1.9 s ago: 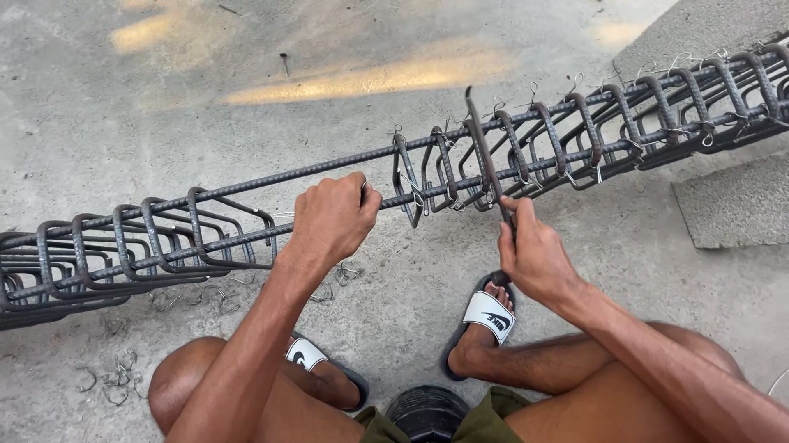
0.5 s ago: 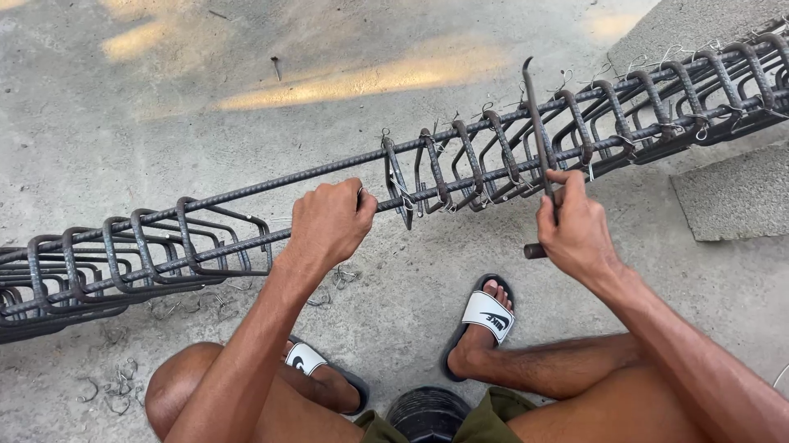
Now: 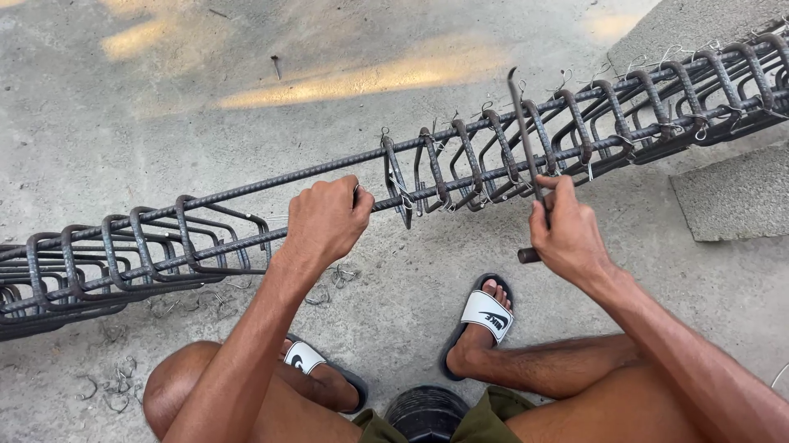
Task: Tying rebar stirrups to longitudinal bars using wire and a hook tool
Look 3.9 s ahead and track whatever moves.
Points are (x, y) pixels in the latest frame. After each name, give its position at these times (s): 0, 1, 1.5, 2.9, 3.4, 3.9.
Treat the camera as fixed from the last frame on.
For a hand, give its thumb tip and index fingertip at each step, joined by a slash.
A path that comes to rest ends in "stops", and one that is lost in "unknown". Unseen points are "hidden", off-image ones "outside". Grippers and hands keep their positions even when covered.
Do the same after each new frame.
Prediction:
steel rebar tying hook tool: (531, 165) (532, 136) (523, 132) (512, 121) stops
rectangular rebar stirrup: (226, 234) (226, 234) (226, 234) (226, 234) (226, 235) (247, 218)
short piece of tie wire: hidden hidden hidden (428, 163) (449, 162) (455, 164)
left hand: (362, 197)/(353, 209) (355, 199)/(347, 214) (355, 201)/(348, 213) (224, 172)/(223, 185) (213, 195)/(205, 224) (266, 179)/(269, 188)
right hand: (540, 208)/(539, 184) (545, 182)/(546, 144) (538, 183)/(535, 154) (449, 179)/(437, 173) (467, 180)/(459, 173) (473, 181)/(469, 179)

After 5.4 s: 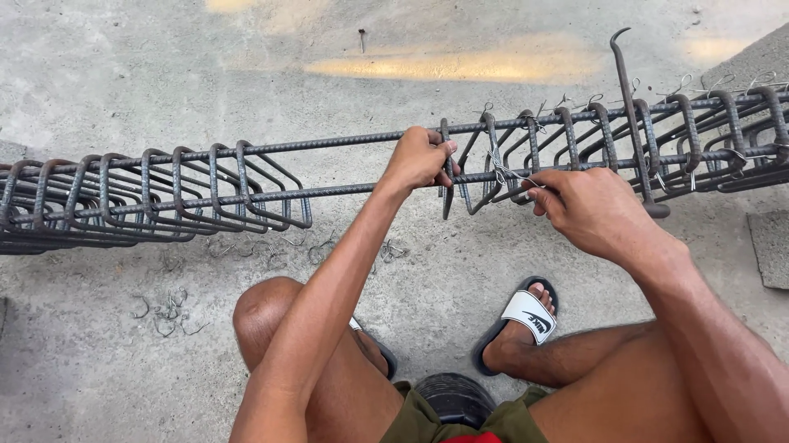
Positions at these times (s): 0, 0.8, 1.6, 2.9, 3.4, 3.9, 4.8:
rectangular rebar stirrup: (446, 170) (447, 170) (447, 170) (431, 153) stops
short piece of tie wire: (518, 180) (513, 181) (509, 182) (471, 165) (477, 178) (486, 161) (474, 136)
left hand: (454, 146)/(450, 149) (454, 145)/(452, 150) (451, 148)/(448, 160) (451, 159)/(465, 159) (457, 177)/(463, 183) (478, 166)/(475, 174) (420, 102)/(405, 115)
right hand: (536, 192)/(536, 193) (536, 196)/(533, 196) (529, 198)/(533, 208) (491, 180)/(487, 173) (497, 185)/(494, 180) (499, 160)/(514, 173) (534, 141)/(541, 154)

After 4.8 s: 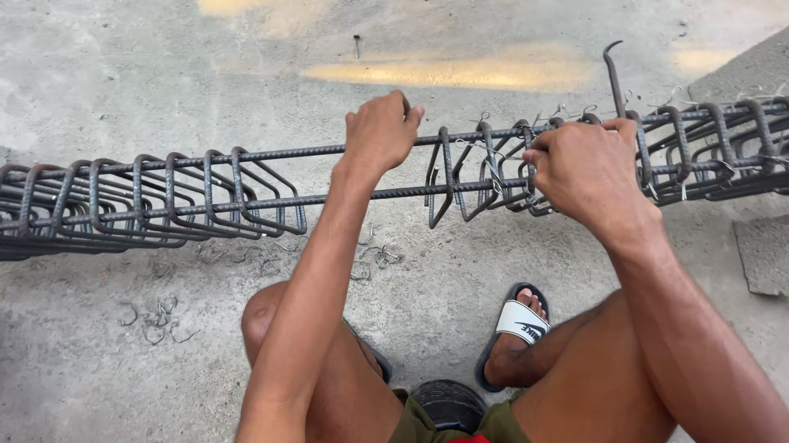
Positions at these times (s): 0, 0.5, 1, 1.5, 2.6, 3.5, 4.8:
rectangular rebar stirrup: (441, 177) (441, 177) (441, 177) (441, 177) (441, 177) (441, 177) (471, 187)
short piece of tie wire: (475, 144) (455, 145) (444, 145) (442, 145) (455, 146) (466, 138) hidden
left hand: (421, 110)/(406, 122) (429, 134)/(427, 154) (426, 139)/(419, 152) (425, 132)/(419, 141) (437, 116)/(429, 136) (477, 142)/(442, 155) (463, 114)/(440, 148)
right hand: (534, 149)/(541, 162) (481, 158)/(488, 164) (473, 152)/(475, 156) (476, 162)/(478, 165) (488, 158)/(476, 133) (489, 130)/(470, 71) (637, 162)/(666, 153)

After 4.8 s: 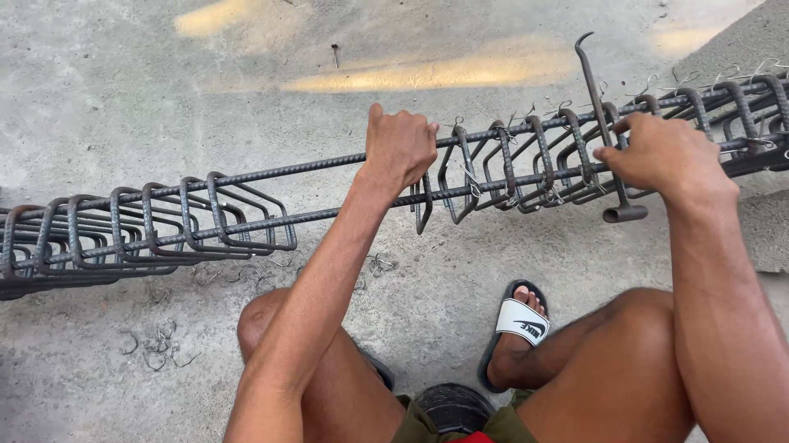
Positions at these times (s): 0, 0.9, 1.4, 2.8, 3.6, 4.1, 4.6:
steel rebar tying hook tool: (604, 128) (606, 133) (604, 137) (494, 193) (504, 216) (514, 221) (510, 235)
rectangular rebar stirrup: (423, 194) (436, 203) (421, 205) (421, 198) (422, 199) (431, 202) (429, 214)
short piece of tie wire: hidden (415, 125) (407, 124) (437, 142) (432, 140) (435, 138) (436, 146)
left hand: (434, 118)/(414, 153) (427, 129)/(399, 151) (423, 127)/(407, 137) (452, 133)/(437, 126) (451, 128)/(430, 135) (445, 125)/(431, 133) (436, 137)/(430, 139)
right hand: (606, 153)/(635, 141) (614, 164)/(629, 173) (626, 170)/(641, 161) (541, 216)/(559, 214) (539, 256)/(539, 228) (551, 256)/(538, 236) (559, 266)/(536, 255)

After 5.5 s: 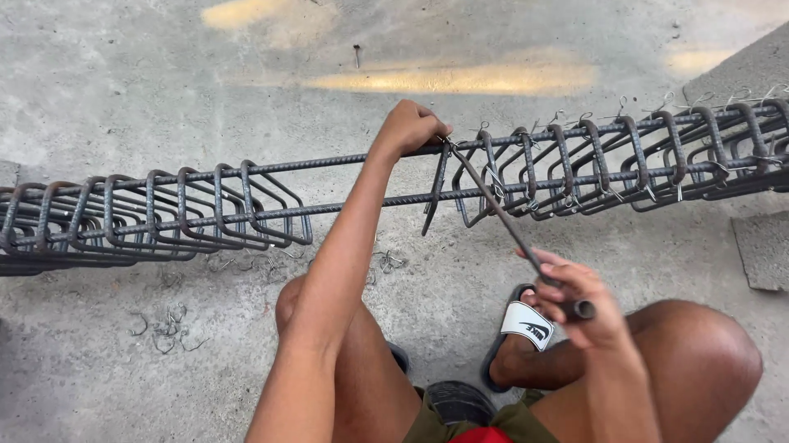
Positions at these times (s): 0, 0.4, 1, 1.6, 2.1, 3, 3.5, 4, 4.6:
steel rebar tying hook tool: (510, 226) (546, 202) (545, 196) (548, 195) (549, 201) (533, 205) (522, 204) (516, 208) (456, 246)
short piece of tie wire: (446, 140) (448, 135) hidden hidden (439, 133) (438, 123) (447, 135) stops
left hand: (446, 136)/(446, 133) (460, 115)/(438, 134) (461, 137)/(437, 133) (455, 134)/(439, 130) (440, 132)/(445, 131) (449, 135)/(444, 131) (448, 131)/(445, 131) (450, 127)/(443, 129) (442, 102)/(431, 111)
right hand: (549, 266)/(528, 248) (584, 227)/(568, 218) (590, 225)/(569, 218) (589, 226)/(573, 219) (589, 232)/(570, 221) (568, 227)/(551, 225) (550, 245)/(554, 218) (533, 252)/(546, 227) (463, 297)/(460, 270)

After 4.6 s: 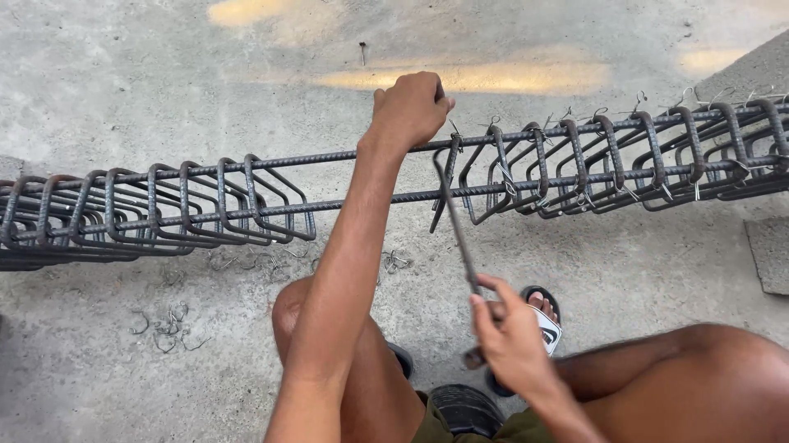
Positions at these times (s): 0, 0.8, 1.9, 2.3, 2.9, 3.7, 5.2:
steel rebar tying hook tool: (464, 252) (452, 217) (475, 210) (497, 208) (528, 210) (551, 215) (531, 246)
left hand: (451, 101)/(439, 110) (442, 109)/(429, 121) (433, 126)/(422, 131) (445, 111)/(441, 118) (462, 117)/(448, 132) (461, 136)/(445, 129) (467, 126)/(455, 129)
right hand: (470, 305)/(467, 276) (458, 266)/(458, 243) (479, 252)/(479, 232) (502, 254)/(503, 233) (535, 259)/(533, 237) (554, 269)/(561, 245) (552, 288)/(549, 266)

